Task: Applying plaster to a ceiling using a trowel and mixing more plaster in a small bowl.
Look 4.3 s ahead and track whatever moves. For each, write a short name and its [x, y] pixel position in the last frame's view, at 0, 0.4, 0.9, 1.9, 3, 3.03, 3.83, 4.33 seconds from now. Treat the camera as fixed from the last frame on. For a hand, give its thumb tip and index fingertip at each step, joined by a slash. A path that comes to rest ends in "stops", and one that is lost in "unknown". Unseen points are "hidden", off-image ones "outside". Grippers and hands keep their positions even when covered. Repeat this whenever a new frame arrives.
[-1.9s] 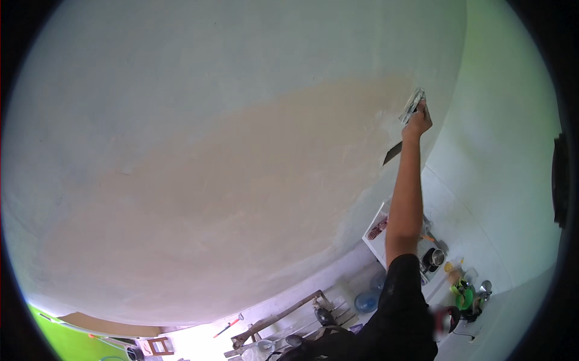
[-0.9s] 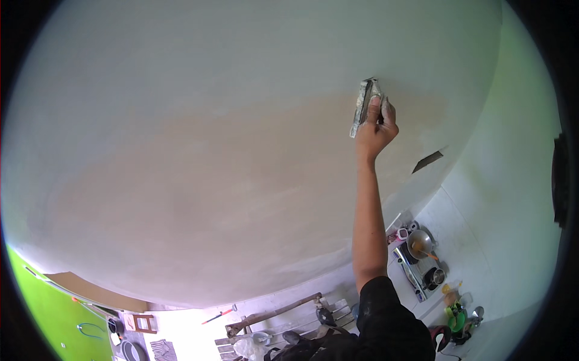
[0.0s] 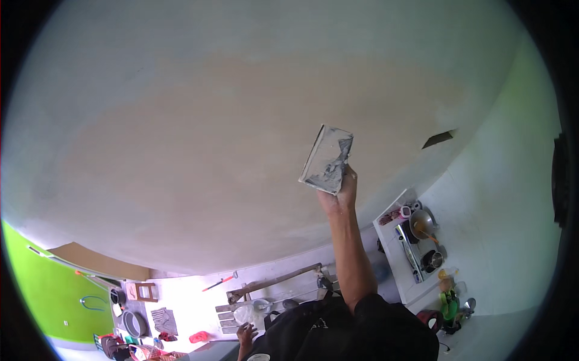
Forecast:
rectangular plastering trowel: [327, 160] [324, 99] [315, 122] [210, 193] [337, 200] [339, 206] [413, 185] [370, 210]
left hand: [248, 321]/[246, 319] [253, 318]/[250, 316] [260, 320]/[255, 316] [251, 326]/[251, 325] [264, 307]/[262, 306] [264, 305]/[262, 304] [266, 299]/[263, 299] [269, 312]/[267, 311]
right hand: [338, 156]/[331, 146] [333, 108]/[338, 95] [326, 131]/[326, 116] [217, 191]/[212, 178] [345, 191]/[339, 188] [347, 198]/[341, 195] [422, 183]/[417, 179] [380, 201]/[375, 198]

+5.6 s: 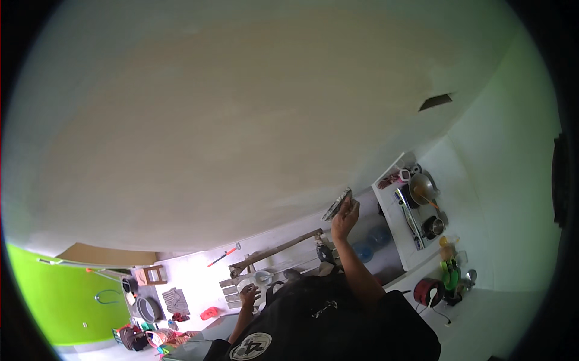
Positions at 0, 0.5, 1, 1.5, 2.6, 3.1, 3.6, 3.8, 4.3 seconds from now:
rectangular plastering trowel: [337, 204] [285, 117] [273, 153] [267, 127] [291, 144] [314, 134] [279, 123] [221, 149] [286, 118]
left hand: [253, 283]/[252, 281] [238, 305]/[236, 303] [232, 306]/[231, 306] [233, 309]/[233, 307] [239, 307]/[236, 303] [234, 306]/[233, 305] [230, 301]/[229, 297] [234, 303]/[231, 299] [234, 303]/[232, 300]
right hand: [345, 196]/[344, 199] [284, 127]/[290, 120] [275, 150]/[280, 145] [265, 129]/[276, 124] [302, 138]/[306, 141] [324, 128]/[329, 134] [283, 124]/[294, 120] [232, 154]/[239, 146] [284, 129]/[286, 123]

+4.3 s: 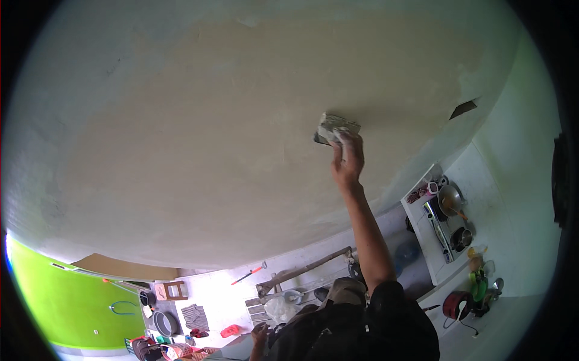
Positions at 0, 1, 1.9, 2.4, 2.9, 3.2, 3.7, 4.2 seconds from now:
rectangular plastering trowel: [335, 129] [275, 161] [285, 220] [281, 241] [253, 312] [273, 326] [291, 329] [291, 321]
left hand: [265, 322]/[263, 320] [269, 328]/[266, 324] [266, 316]/[265, 313] [270, 311]/[270, 305] [273, 315]/[280, 297] [299, 326]/[296, 316] [313, 332]/[310, 326] [300, 322]/[299, 321]
right hand: [333, 141]/[335, 134] [279, 165]/[285, 157] [298, 208]/[292, 203] [304, 224]/[291, 222] [285, 296]/[278, 301] [301, 306]/[298, 315] [319, 305]/[323, 309] [304, 291]/[306, 287]

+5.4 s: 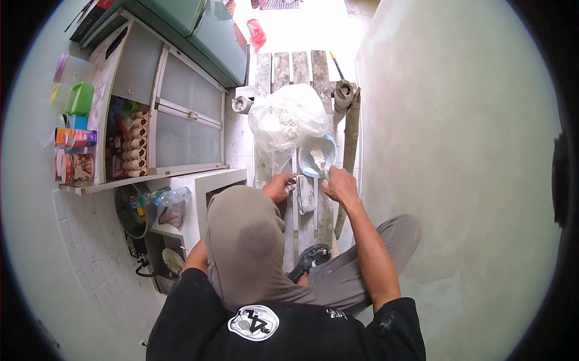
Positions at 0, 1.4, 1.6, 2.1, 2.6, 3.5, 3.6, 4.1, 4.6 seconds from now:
small putty knife: [320, 164] [329, 164] [330, 170] [327, 165] [334, 161] [335, 161] [332, 159] [325, 165] [334, 169]
clear water bottle with blue cap: [173, 197] [177, 199] [186, 196] [190, 177] [275, 163] [287, 161] [265, 162] [165, 195] [171, 195]
left hand: [292, 185]/[295, 176] [176, 197]/[166, 206] [164, 192]/[161, 197] [198, 176]/[188, 169] [268, 177]/[265, 154] [280, 174]/[277, 154] [269, 175]/[264, 156] [178, 187]/[167, 191] [174, 190]/[166, 197]
right hand: [325, 181]/[332, 174] [333, 176]/[339, 175] [322, 176]/[329, 173] [330, 173]/[337, 171] [338, 169]/[346, 169] [340, 170]/[345, 172] [338, 170]/[341, 171] [339, 179]/[342, 180] [341, 179]/[344, 179]

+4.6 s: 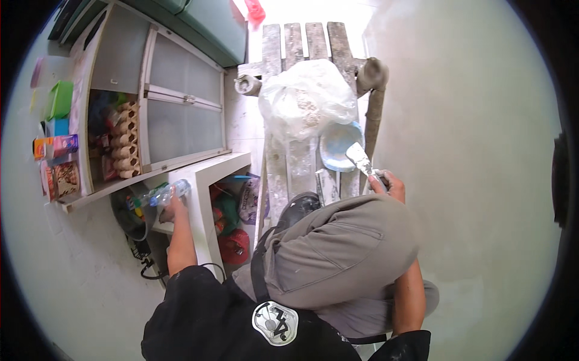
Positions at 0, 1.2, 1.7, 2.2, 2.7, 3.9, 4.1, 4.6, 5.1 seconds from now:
small putty knife: [364, 163] [359, 153] [365, 172] [348, 170] [359, 147] [354, 146] [368, 151] [354, 140] [354, 141]
left hand: [172, 186]/[165, 193] [325, 153]/[321, 158] [320, 141]/[321, 141] [320, 143]/[318, 144] [320, 145]/[317, 144] [323, 138]/[320, 139] [318, 139]/[314, 136] stops
right hand: [370, 174]/[372, 173] [367, 169]/[366, 160] [372, 195]/[368, 180] [363, 186]/[361, 177] [373, 158]/[372, 157] [356, 155]/[361, 159] [372, 153]/[371, 158] [359, 142]/[356, 140] [360, 144]/[357, 141]

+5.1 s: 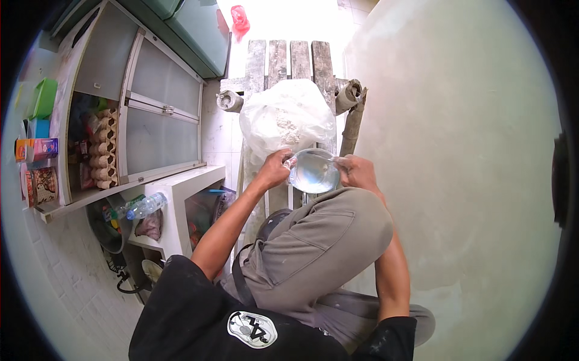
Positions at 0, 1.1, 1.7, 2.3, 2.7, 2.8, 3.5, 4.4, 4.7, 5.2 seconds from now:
small putty knife: [331, 160] [312, 172] [333, 197] [329, 186] [330, 169] [314, 151] [296, 133] [331, 167] [326, 172] [326, 185]
light blue bowl: [315, 171] [311, 163] [312, 160] [306, 161] [309, 161] [305, 165] [305, 165] [309, 162] [306, 164] [312, 165]
left hand: [293, 158]/[288, 151] [288, 160]/[287, 160] [288, 157]/[286, 158] [284, 158]/[281, 159] [283, 163]/[278, 163] [279, 160]/[273, 150] [273, 148]/[270, 130] [293, 167]/[288, 167] [289, 164]/[284, 162] [295, 167]/[287, 162]
right hand: [338, 163]/[334, 159] [314, 188]/[317, 176] [341, 215]/[336, 204] [339, 193]/[337, 201] [342, 181]/[346, 184] [322, 165]/[326, 165] [297, 139]/[300, 142] [331, 177]/[334, 168] [329, 179]/[331, 173] [329, 190]/[335, 193]

